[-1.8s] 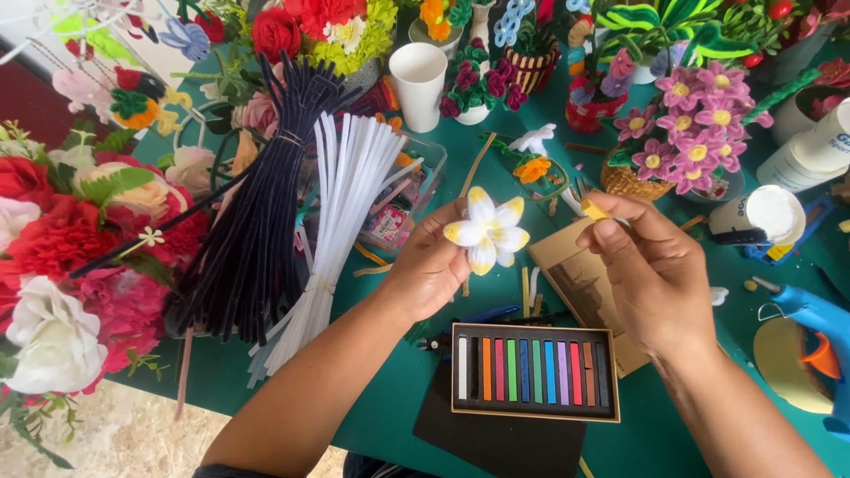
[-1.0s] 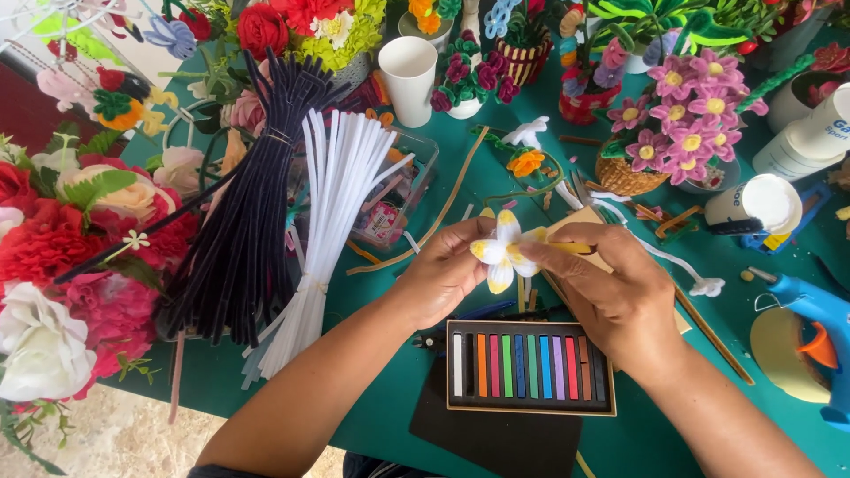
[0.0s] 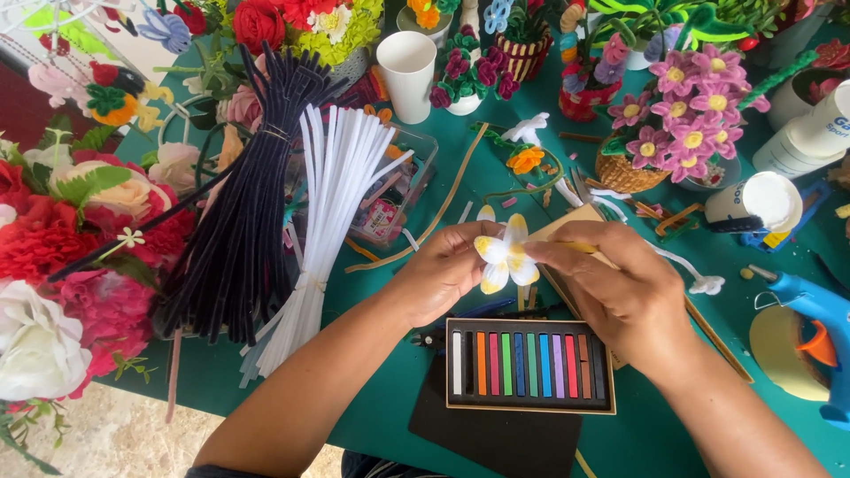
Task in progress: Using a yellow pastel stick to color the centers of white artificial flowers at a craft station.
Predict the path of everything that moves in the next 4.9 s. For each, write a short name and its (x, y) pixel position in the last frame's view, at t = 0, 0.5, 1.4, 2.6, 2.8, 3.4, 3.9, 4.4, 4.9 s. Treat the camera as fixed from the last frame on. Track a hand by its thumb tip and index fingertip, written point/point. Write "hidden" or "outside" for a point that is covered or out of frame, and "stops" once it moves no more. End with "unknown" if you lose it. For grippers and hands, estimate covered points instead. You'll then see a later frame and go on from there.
white flower with yellow-tipped petals: (506, 254) (506, 253) (481, 227) (486, 226) (485, 227) (504, 248) (513, 255) stops
yellow pastel stick: (568, 247) (570, 250) (610, 180) (618, 191) (626, 194) (610, 220) (615, 219) stops
left hand: (497, 246)/(511, 242) (496, 244)/(510, 239) (467, 230)/(476, 187) (468, 231)/(466, 172) (465, 227)/(465, 175) (485, 244)/(492, 203) (497, 260)/(508, 210) (496, 260)/(508, 213) (500, 257)/(511, 216)
right hand: (549, 269)/(536, 243) (549, 265)/(536, 242) (620, 191)/(609, 176) (625, 197)/(601, 200) (632, 197)/(612, 207) (544, 254)/(586, 240) stops

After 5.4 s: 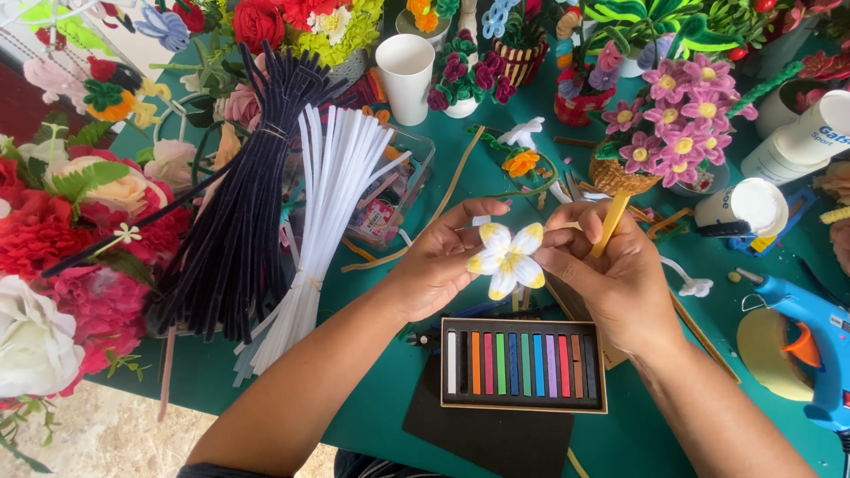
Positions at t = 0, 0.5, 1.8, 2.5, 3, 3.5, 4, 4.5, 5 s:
white flower with yellow-tipped petals: (509, 258) (503, 249) (510, 283) (512, 296) (504, 257) (504, 257) (509, 281) (514, 270) (511, 267)
yellow pastel stick: (610, 223) (603, 229) (609, 228) (611, 233) (624, 216) (627, 209) (598, 223) stops
left hand: (487, 252)/(500, 212) (483, 243)/(493, 206) (495, 271)/(522, 229) (497, 286)/(529, 244) (483, 253)/(497, 197) (484, 254)/(502, 201) (502, 271)/(524, 234) (493, 264)/(510, 251) (498, 277)/(496, 253)
right hand: (547, 258)/(587, 249) (543, 265)/(583, 249) (549, 286)/(592, 253) (553, 295)/(594, 263) (570, 260)/(606, 246) (578, 229)/(611, 232) (548, 251)/(581, 251) stops

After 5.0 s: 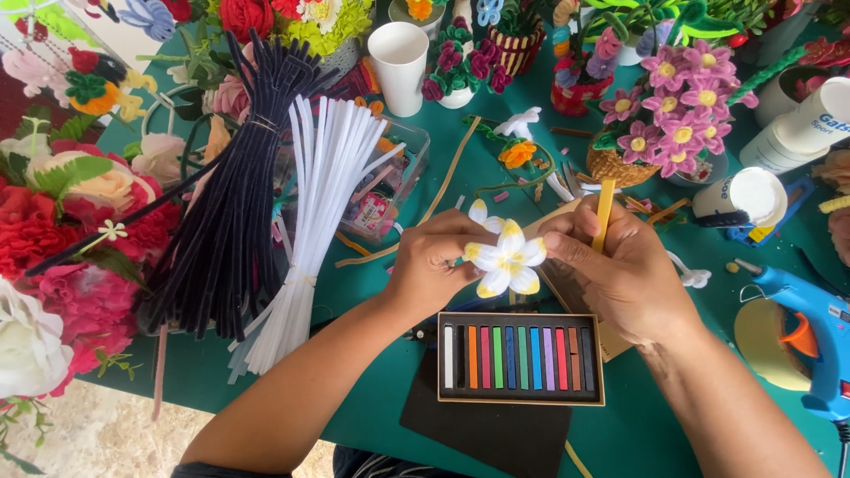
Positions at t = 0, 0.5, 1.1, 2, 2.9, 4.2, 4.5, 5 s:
white flower with yellow-tipped petals: (509, 260) (497, 248) (521, 270) (510, 251) (520, 271) (501, 247) (490, 240) (485, 227)
yellow pastel stick: (603, 214) (597, 220) (611, 218) (611, 218) (625, 217) (635, 194) stops
left hand: (496, 270)/(494, 246) (495, 255)/(487, 236) (503, 270)/(502, 260) (496, 257)/(489, 244) (506, 270)/(500, 259) (492, 256)/(490, 230) (477, 248)/(480, 227) (474, 241)/(473, 213)
right hand: (552, 241)/(586, 243) (544, 247)/(582, 245) (553, 239)/(595, 242) (553, 241)/(598, 245) (567, 234)/(606, 248) (588, 210)/(617, 224) (588, 203)/(620, 219) (588, 201)/(619, 218)

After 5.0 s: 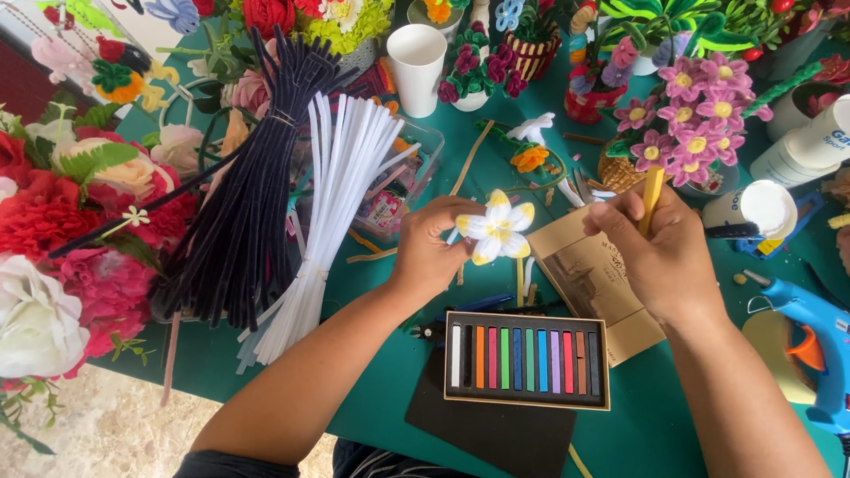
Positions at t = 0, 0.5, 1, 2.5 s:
white flower with yellow-tipped petals: (497, 228) (481, 231) (468, 247) (455, 252)
yellow pastel stick: (651, 198) (632, 154) (571, 82) (549, 94)
left hand: (484, 242)/(485, 214) (468, 232)/(467, 216) (461, 252)/(464, 231) (437, 204)/(456, 182)
right hand: (600, 206)/(630, 223) (594, 171)/(621, 175) (552, 109)/(560, 102) (527, 95)/(528, 105)

